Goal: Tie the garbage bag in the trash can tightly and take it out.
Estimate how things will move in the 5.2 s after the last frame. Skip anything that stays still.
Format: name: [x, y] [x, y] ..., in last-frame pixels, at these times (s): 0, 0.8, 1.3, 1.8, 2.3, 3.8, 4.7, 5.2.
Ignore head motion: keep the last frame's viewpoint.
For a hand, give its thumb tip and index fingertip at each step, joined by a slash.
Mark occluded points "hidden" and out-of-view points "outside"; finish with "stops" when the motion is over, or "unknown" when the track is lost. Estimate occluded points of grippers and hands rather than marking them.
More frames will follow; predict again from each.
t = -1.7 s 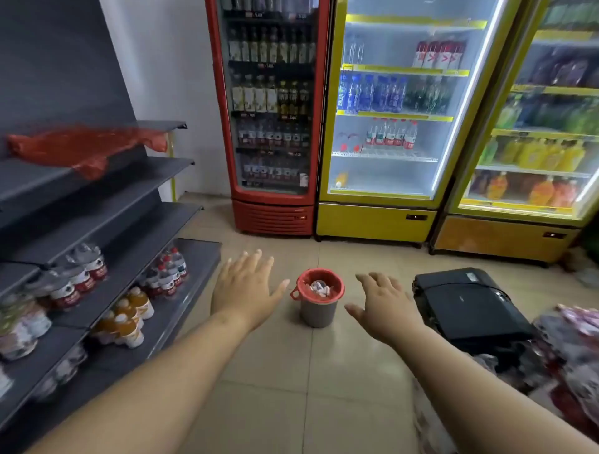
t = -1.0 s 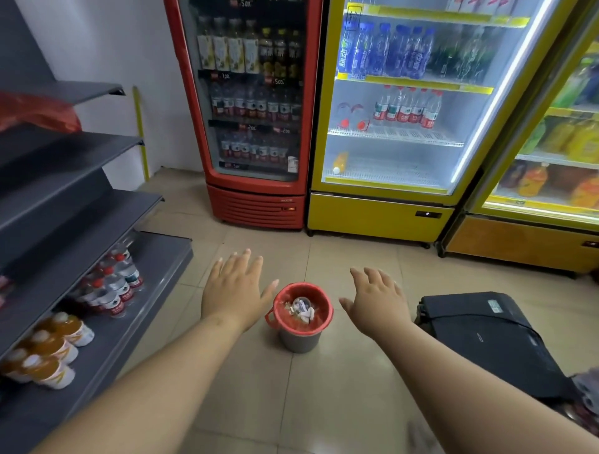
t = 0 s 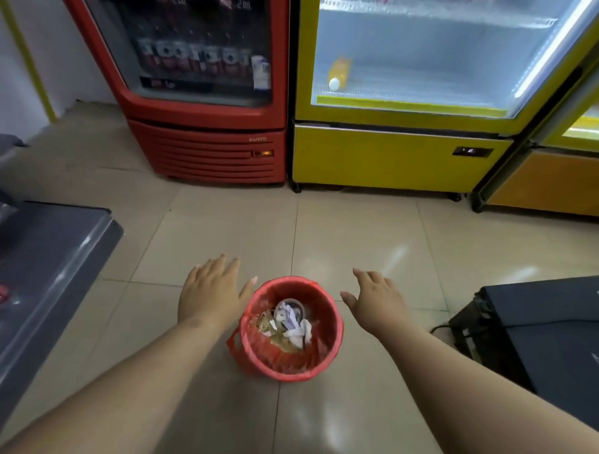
filled red garbage bag: [291, 330] [292, 334] [290, 334] [290, 346] [291, 348] [289, 343] stops
left hand: [253, 276]/[235, 255] [242, 325]/[243, 340] [238, 319]/[241, 321] [254, 290]/[257, 292] [296, 282]/[310, 277] [297, 298]/[285, 308] [275, 304]/[260, 306] [255, 306]/[247, 312]
right hand: [342, 289]/[356, 265] [331, 311]/[327, 321] [341, 298]/[345, 308] [326, 291]/[330, 294] [307, 273]/[309, 274] [303, 301]/[302, 295] [338, 306]/[338, 317] [355, 313]/[353, 320]

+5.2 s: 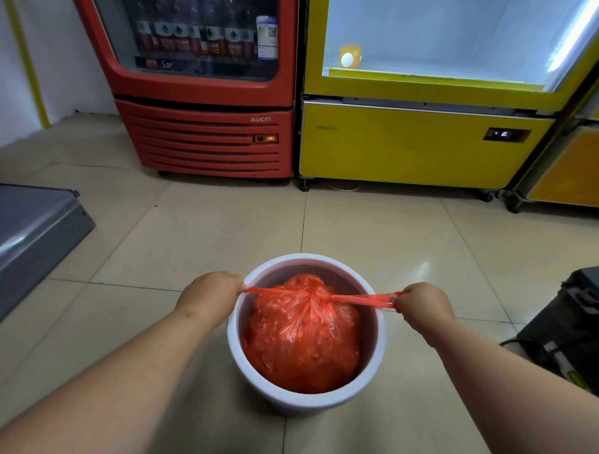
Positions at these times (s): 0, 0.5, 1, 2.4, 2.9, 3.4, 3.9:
left hand: [250, 288]/[237, 297] [268, 246]/[257, 236] [258, 232]/[264, 254] [313, 277]/[315, 283] [306, 275]/[309, 269] [313, 291]/[319, 290] [306, 292]/[313, 302]
right hand: [402, 301]/[400, 312] [362, 247]/[348, 258] [389, 251]/[383, 268] [346, 249]/[344, 255] [300, 300]/[308, 303] [320, 292]/[315, 295] [315, 303]/[317, 295]

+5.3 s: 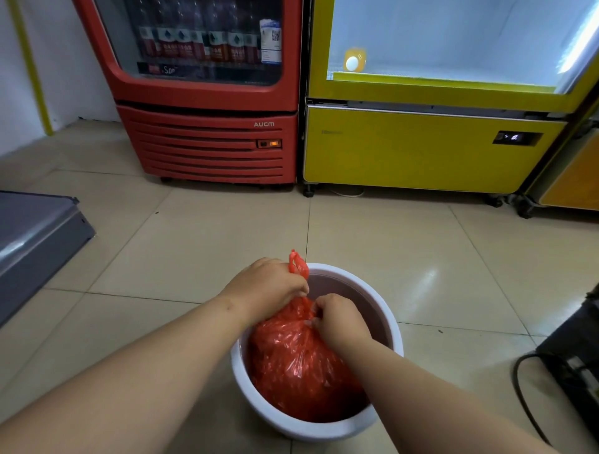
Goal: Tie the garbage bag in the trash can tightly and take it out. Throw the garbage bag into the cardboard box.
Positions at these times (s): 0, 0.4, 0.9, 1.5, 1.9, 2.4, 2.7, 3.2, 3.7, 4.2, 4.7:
filled red garbage bag: [299, 359] [302, 361] [311, 340] hidden hidden hidden hidden hidden hidden hidden hidden
left hand: [306, 289]/[305, 292] [257, 285]/[252, 281] [261, 276]/[253, 268] unknown
right hand: [308, 317]/[313, 320] [308, 317]/[319, 322] [334, 290]/[352, 289] unknown

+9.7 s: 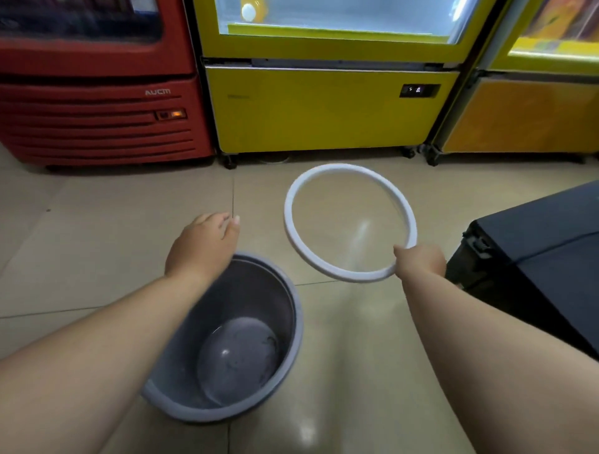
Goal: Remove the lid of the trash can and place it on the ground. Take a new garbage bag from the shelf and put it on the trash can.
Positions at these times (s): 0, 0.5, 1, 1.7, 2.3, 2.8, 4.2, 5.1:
white trash can ring lid: [350, 223] [351, 319] [349, 322] hidden hidden hidden hidden [351, 335]
left hand: [233, 217]/[228, 214] [242, 252]/[235, 243] [225, 252]/[218, 242] unknown
right hand: [396, 248]/[402, 258] [387, 334]/[393, 342] [374, 308]/[387, 299] unknown

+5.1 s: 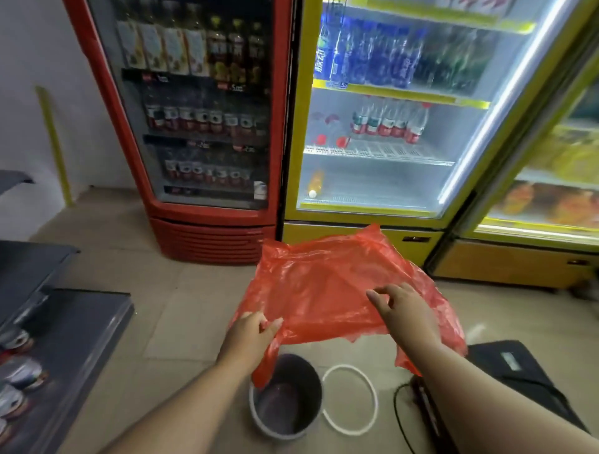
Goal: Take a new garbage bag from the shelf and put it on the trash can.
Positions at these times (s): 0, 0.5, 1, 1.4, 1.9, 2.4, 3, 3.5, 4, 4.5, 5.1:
empty red plastic bag: [337, 290] [370, 342] [318, 381] [311, 393] [303, 401] [293, 405] [294, 400] [291, 387] [286, 377] [290, 381] [287, 385]
left hand: [280, 313]/[264, 333] [320, 365]/[313, 381] [281, 384]/[275, 399] [268, 376]/[262, 389] [271, 374]/[266, 389] [265, 375]/[260, 389] [256, 363]/[251, 374] [262, 358]/[260, 364] [262, 350]/[256, 362] [283, 363]/[282, 351] [280, 367]/[279, 351]
right hand: [367, 287]/[374, 288] [382, 325]/[390, 316] [327, 356]/[334, 344] [338, 354]/[350, 352] [319, 365]/[323, 354] [301, 362]/[306, 371] [318, 389]/[322, 386] [320, 358]/[325, 366] [325, 354]/[321, 357] [326, 353]/[330, 357] [303, 358]/[305, 353]

